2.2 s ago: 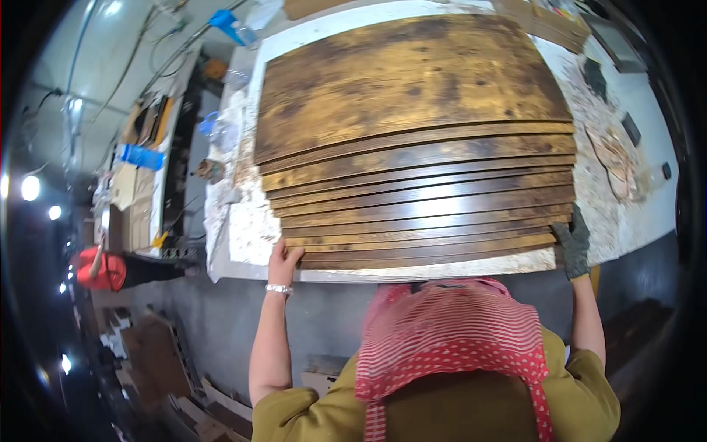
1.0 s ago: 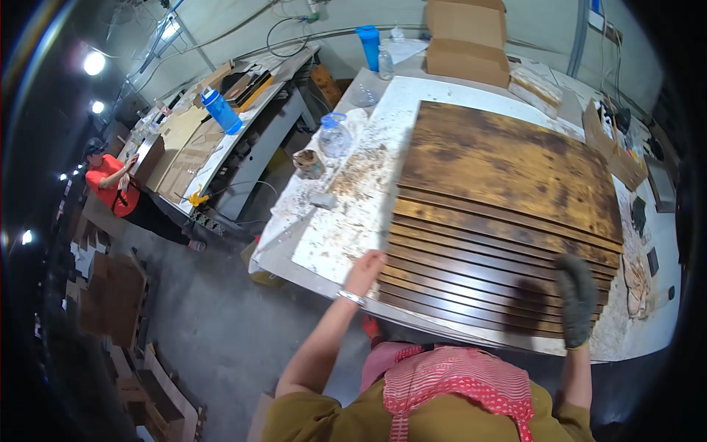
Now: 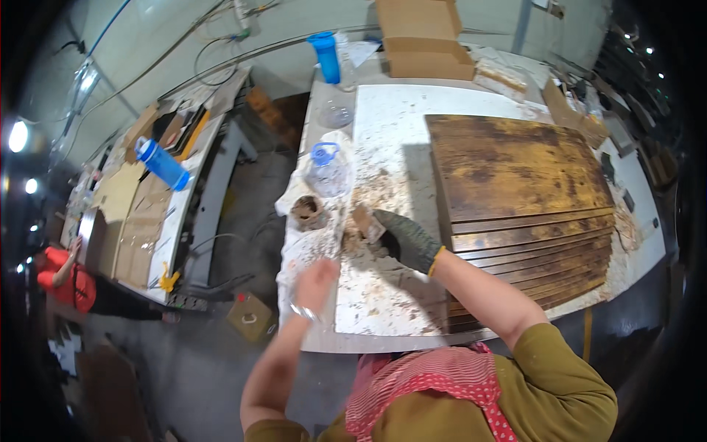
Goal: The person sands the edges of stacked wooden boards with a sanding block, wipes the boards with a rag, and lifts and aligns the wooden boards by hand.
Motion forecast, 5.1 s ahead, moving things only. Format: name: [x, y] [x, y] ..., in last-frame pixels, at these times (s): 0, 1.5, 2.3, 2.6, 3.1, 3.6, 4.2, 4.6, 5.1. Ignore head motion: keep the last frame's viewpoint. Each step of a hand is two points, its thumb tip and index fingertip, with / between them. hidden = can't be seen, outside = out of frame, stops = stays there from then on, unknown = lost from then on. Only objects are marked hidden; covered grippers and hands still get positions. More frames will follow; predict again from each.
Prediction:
small grey sanding block: [368, 224] [310, 200] [329, 216] [327, 217] [326, 219] [311, 181] [351, 259] [576, 290] [599, 293]
left hand: [329, 270]/[333, 268] [272, 189]/[275, 192] [281, 217]/[282, 219] [286, 218]/[288, 221] [285, 218]/[288, 220] [278, 207]/[277, 211] [300, 202]/[287, 187] [424, 169]/[424, 145] [420, 169]/[419, 151]
right hand: [382, 207]/[370, 217] [324, 199]/[307, 184] [336, 206]/[321, 215] [334, 208]/[319, 216] [330, 208]/[317, 216] [310, 188]/[317, 179] [365, 244]/[348, 251] [588, 296]/[575, 290] [598, 296]/[605, 291]

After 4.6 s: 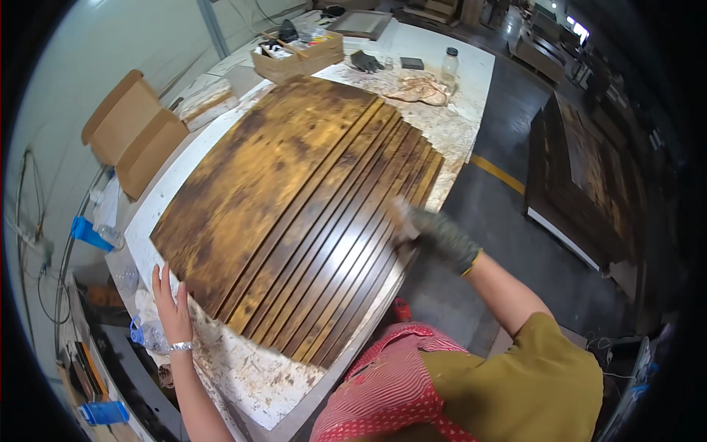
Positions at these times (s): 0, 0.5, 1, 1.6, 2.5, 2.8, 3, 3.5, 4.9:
small grey sanding block: [402, 219] [454, 164] [448, 170] [385, 294] [332, 350] [406, 233] [442, 167] [432, 171] [313, 349]
right hand: [417, 216]/[401, 221] [453, 170]/[456, 158] [450, 179]/[451, 163] [391, 305]/[390, 283] [351, 360]/[333, 343] [418, 244]/[412, 227] [447, 179]/[445, 159] [439, 180]/[436, 165] [324, 357]/[318, 346]

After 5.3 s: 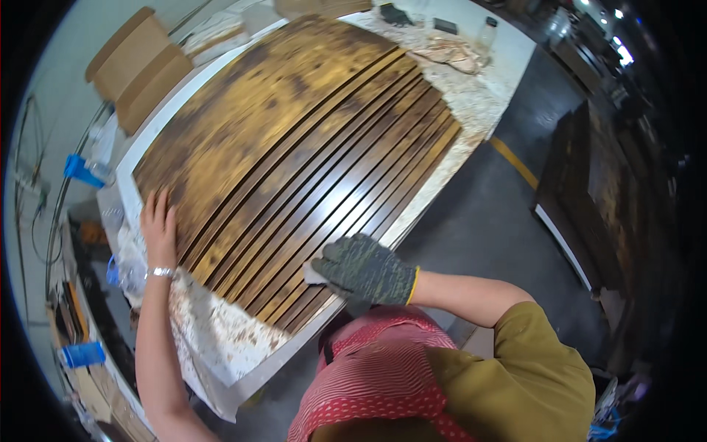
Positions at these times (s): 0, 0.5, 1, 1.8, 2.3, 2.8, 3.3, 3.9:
small grey sanding block: [315, 272] [466, 110] [437, 130] [319, 255] [255, 303] [320, 225] [462, 95] [433, 91]
left hand: [169, 210]/[163, 190] [161, 220]/[155, 202] [159, 223]/[154, 205] [178, 207]/[170, 185] [188, 199]/[177, 180] [173, 213]/[166, 193] [167, 221]/[160, 202] [165, 223]/[159, 203]
right hand: [334, 282]/[320, 265] [465, 116]/[470, 105] [441, 141]/[442, 123] [326, 269]/[326, 242] [269, 318]/[267, 295] [343, 244]/[329, 217] [460, 100]/[466, 88] [430, 104]/[433, 89]

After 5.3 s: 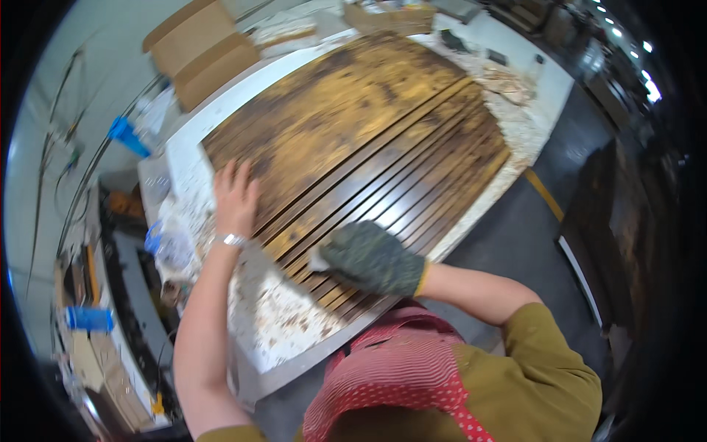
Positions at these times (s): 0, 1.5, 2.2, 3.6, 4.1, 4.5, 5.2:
small grey sanding block: [318, 260] [447, 135] [273, 262] [461, 93] [392, 145] [253, 265] [284, 202]
left hand: [253, 184]/[245, 162] [236, 198]/[230, 177] [258, 184]/[248, 163] [237, 200]/[231, 180] [251, 191]/[243, 169] [247, 191]/[250, 169] [242, 196]/[247, 175]
right hand: [336, 266]/[337, 257] [452, 150]/[455, 129] [290, 286]/[278, 260] [468, 102]/[470, 89] [400, 160]/[403, 136] [269, 272]/[262, 249] [304, 220]/[296, 197]

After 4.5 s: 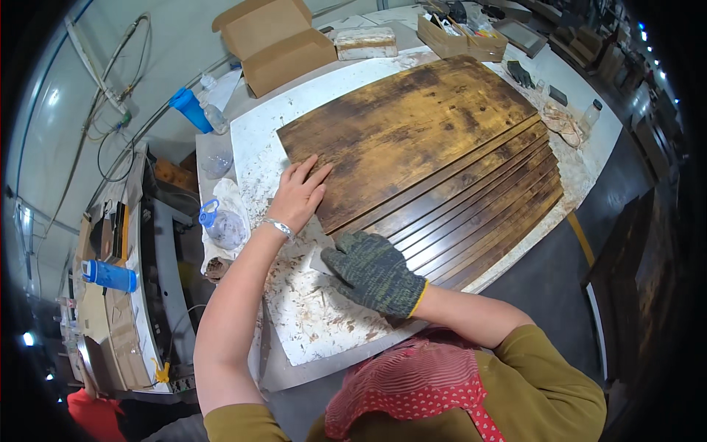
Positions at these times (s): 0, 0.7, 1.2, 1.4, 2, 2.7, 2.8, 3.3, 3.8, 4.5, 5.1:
small grey sanding block: [321, 261] [363, 205] [537, 110] [557, 117] [549, 213] [560, 188] [558, 186] [549, 189] [511, 228] [502, 246] [553, 198]
left hand: [321, 187]/[327, 166] [314, 191]/[322, 172] [300, 200]/[306, 182] [298, 200]/[301, 180] [300, 191]/[294, 172] unknown
right hand: [336, 270]/[333, 246] [379, 226]/[375, 203] [538, 115]/[542, 109] [559, 121]/[561, 119] [550, 222]/[551, 207] [560, 198]/[561, 185] [558, 196]/[560, 184] [549, 205]/[552, 190] [516, 239]/[518, 222] [505, 262]/[507, 246] [554, 210]/[558, 196]

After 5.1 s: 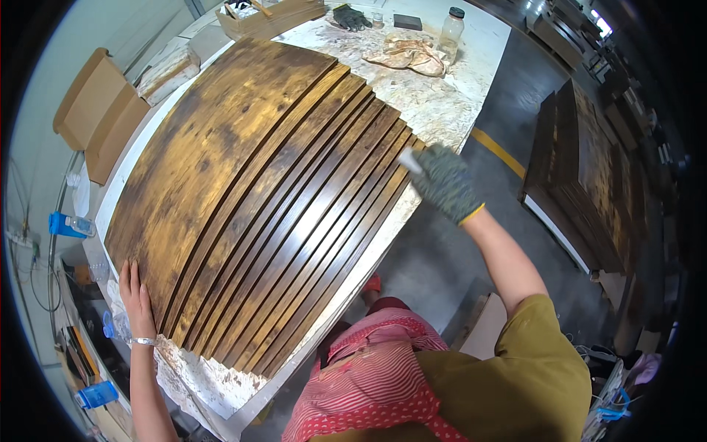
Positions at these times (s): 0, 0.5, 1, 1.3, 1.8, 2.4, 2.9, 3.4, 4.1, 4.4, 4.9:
small grey sanding block: [410, 161] [437, 135] [316, 301] [363, 237] [295, 324] [192, 354] [190, 379] [198, 379] [224, 386] [240, 386] hidden
right hand: [416, 176]/[417, 155] [436, 148]/[441, 128] [335, 305]/[321, 287] [363, 247]/[367, 227] [302, 333]/[295, 313] [214, 365]/[197, 351] [203, 377]/[193, 367] [208, 376]/[197, 363] [235, 389]/[227, 375] [246, 389]/[248, 379] [179, 375]/[176, 371]

